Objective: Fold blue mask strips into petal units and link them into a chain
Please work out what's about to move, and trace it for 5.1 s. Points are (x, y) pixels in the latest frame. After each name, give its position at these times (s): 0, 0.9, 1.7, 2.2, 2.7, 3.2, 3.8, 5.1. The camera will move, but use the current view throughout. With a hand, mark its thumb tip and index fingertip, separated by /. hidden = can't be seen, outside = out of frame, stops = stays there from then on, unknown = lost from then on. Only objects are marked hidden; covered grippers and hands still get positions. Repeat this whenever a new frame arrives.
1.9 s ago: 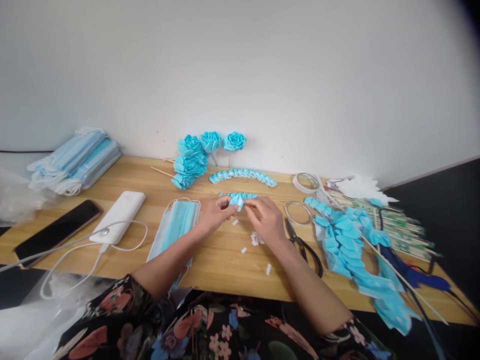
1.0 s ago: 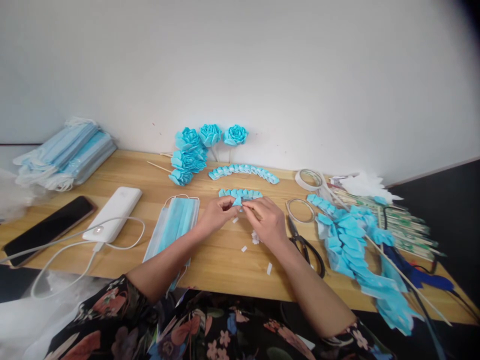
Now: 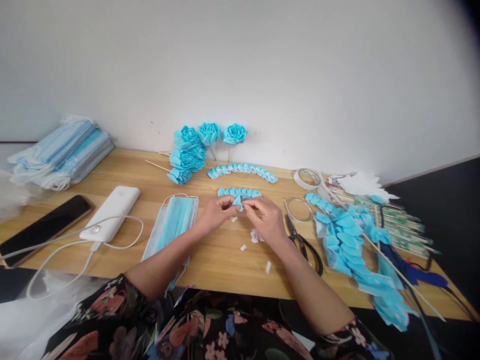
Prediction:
right hand: (247, 206)/(242, 208) (245, 207)/(242, 195) (249, 202)/(244, 191) (247, 204)/(243, 204) (245, 206)/(241, 206) (246, 206)/(241, 205) (247, 206)/(243, 207) (248, 209)/(250, 216)

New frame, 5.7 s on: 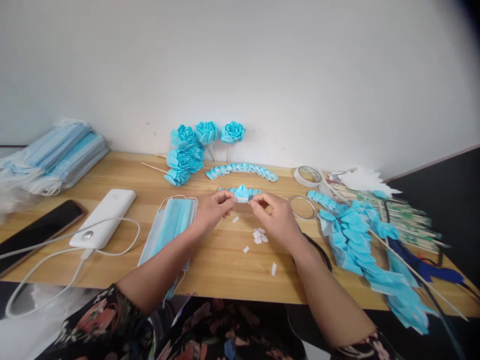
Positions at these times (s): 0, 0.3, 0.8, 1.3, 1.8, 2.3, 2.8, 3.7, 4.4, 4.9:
left hand: (238, 199)/(233, 202) (240, 201)/(235, 204) (241, 206)/(242, 210) (240, 206)/(241, 209) (239, 206)/(241, 210) (239, 206)/(242, 209) (238, 202)/(238, 206) (240, 205)/(240, 208) (238, 197)/(237, 206) (240, 201)/(235, 209)

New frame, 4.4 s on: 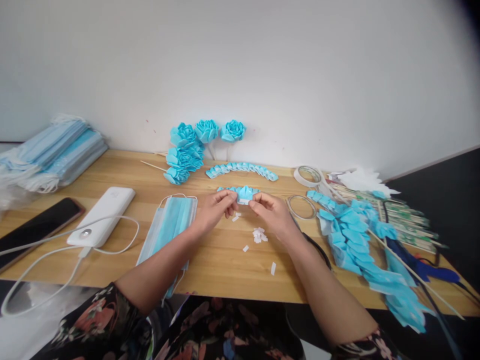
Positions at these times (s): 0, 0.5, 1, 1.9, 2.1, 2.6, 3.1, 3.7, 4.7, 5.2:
left hand: (239, 196)/(237, 205) (241, 200)/(235, 208) (238, 198)/(234, 204) (241, 204)/(243, 207) (238, 206)/(241, 208) (237, 206)/(242, 210) (238, 206)/(243, 208) (235, 195)/(237, 200) (242, 202)/(240, 205) (240, 204)/(241, 206)
right hand: (250, 203)/(255, 209) (249, 204)/(251, 209) (248, 204)/(248, 209) (249, 205)/(246, 210) (249, 206)/(246, 211) (249, 207)/(246, 212) (249, 206)/(247, 211) (252, 201)/(253, 207) (249, 205)/(245, 206) (249, 205)/(245, 208)

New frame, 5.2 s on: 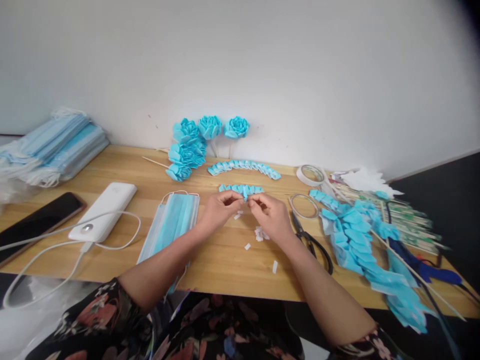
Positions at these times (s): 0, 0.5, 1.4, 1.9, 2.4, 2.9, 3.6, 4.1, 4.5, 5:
right hand: (252, 203)/(247, 206) (252, 203)/(246, 205) (250, 204)/(247, 206) (251, 202)/(244, 204) (251, 200)/(250, 184) (249, 204)/(248, 184) (256, 200)/(252, 201) (250, 202)/(246, 202) stops

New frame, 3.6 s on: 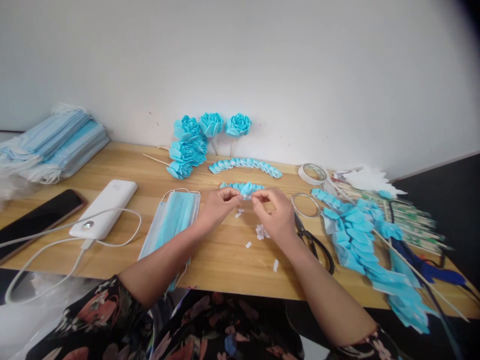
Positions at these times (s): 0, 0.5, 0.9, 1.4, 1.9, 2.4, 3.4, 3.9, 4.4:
folded blue petal unit: (246, 191) (245, 194) (245, 194) (245, 195) (245, 195) (245, 190) (223, 210) (222, 205) (222, 205)
white tape backing strip: (246, 197) hidden hidden hidden hidden (249, 196) (268, 222) (281, 238) (237, 202)
left hand: (243, 196)/(240, 202) (243, 200)/(246, 205) (244, 201)/(245, 207) (243, 201)/(245, 206) (243, 201)/(245, 208) (238, 195)/(239, 203) (230, 221)/(236, 213) (247, 294)/(255, 297) (249, 290)/(265, 303)
right hand: (257, 198)/(253, 200) (251, 201)/(247, 200) (253, 200)/(247, 202) (253, 200)/(247, 203) (253, 200)/(247, 202) (261, 193)/(257, 194) (274, 215)/(270, 226) (290, 240)/(285, 228) (243, 197)/(232, 199)

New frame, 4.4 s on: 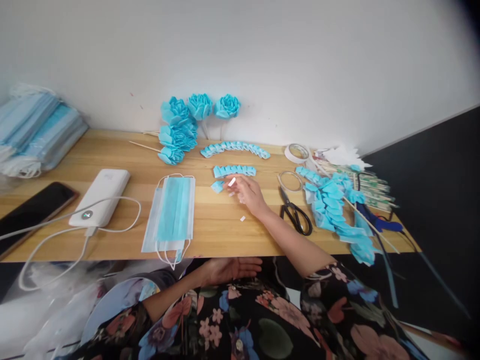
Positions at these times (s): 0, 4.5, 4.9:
left hand: (245, 255)/(259, 262) (144, 298)/(168, 284) (202, 194)/(210, 193)
right hand: (237, 177)/(227, 180) (230, 164)/(223, 164) (233, 155)/(226, 153)

